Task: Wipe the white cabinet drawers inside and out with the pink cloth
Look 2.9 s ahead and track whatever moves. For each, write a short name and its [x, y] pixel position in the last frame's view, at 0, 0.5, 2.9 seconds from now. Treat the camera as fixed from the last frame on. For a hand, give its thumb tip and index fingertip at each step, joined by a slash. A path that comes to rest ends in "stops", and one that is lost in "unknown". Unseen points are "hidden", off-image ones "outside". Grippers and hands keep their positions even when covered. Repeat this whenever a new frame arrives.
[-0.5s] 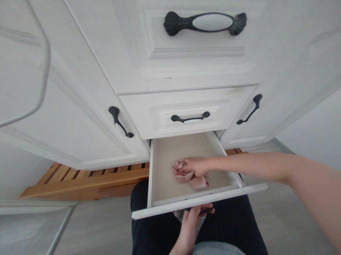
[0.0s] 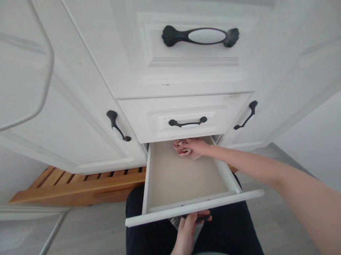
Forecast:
pink cloth: [183, 149] [190, 154] [171, 184]
right hand: [182, 155]/[179, 153] [193, 160]/[186, 154] [173, 193]/[170, 192]

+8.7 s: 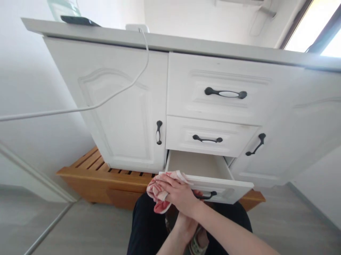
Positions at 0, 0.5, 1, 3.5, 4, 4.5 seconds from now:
pink cloth: [161, 191] [173, 160] [168, 161] [202, 173] [221, 180] [167, 166]
white drawer with black handle: [205, 181] [200, 165] [197, 163] stops
left hand: [194, 199]/[191, 189] [195, 177]/[192, 173] unknown
right hand: [163, 197]/[150, 187] [175, 166]/[167, 162] [172, 164]/[164, 157] [207, 173]/[201, 168] [222, 179]/[216, 176] [170, 167]/[164, 159]

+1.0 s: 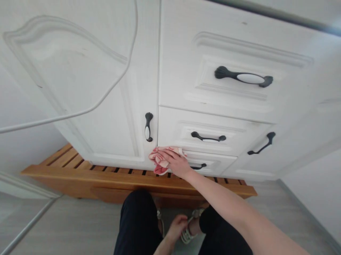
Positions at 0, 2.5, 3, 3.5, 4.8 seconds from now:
pink cloth: [162, 160] [199, 171] [219, 180] [161, 164] [163, 172]
right hand: [166, 163]/[157, 155] [204, 172]/[198, 166] [221, 178]/[214, 175] [163, 165]/[157, 157] [162, 176]/[154, 170]

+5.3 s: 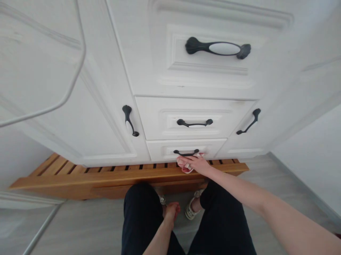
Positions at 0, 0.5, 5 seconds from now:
pink cloth: [186, 164] [211, 160] [219, 185]
left hand: [177, 200]/[178, 203] [177, 201]/[178, 205] [205, 167]/[212, 180]
right hand: [191, 164]/[180, 160] [214, 162]/[203, 158] [219, 184]/[218, 176]

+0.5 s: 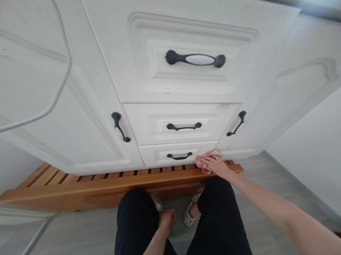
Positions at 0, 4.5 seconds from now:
pink cloth: [205, 163] [212, 188]
left hand: [173, 207]/[174, 211] [195, 170]/[200, 183]
right hand: [208, 164]/[197, 161] [212, 187]/[211, 179]

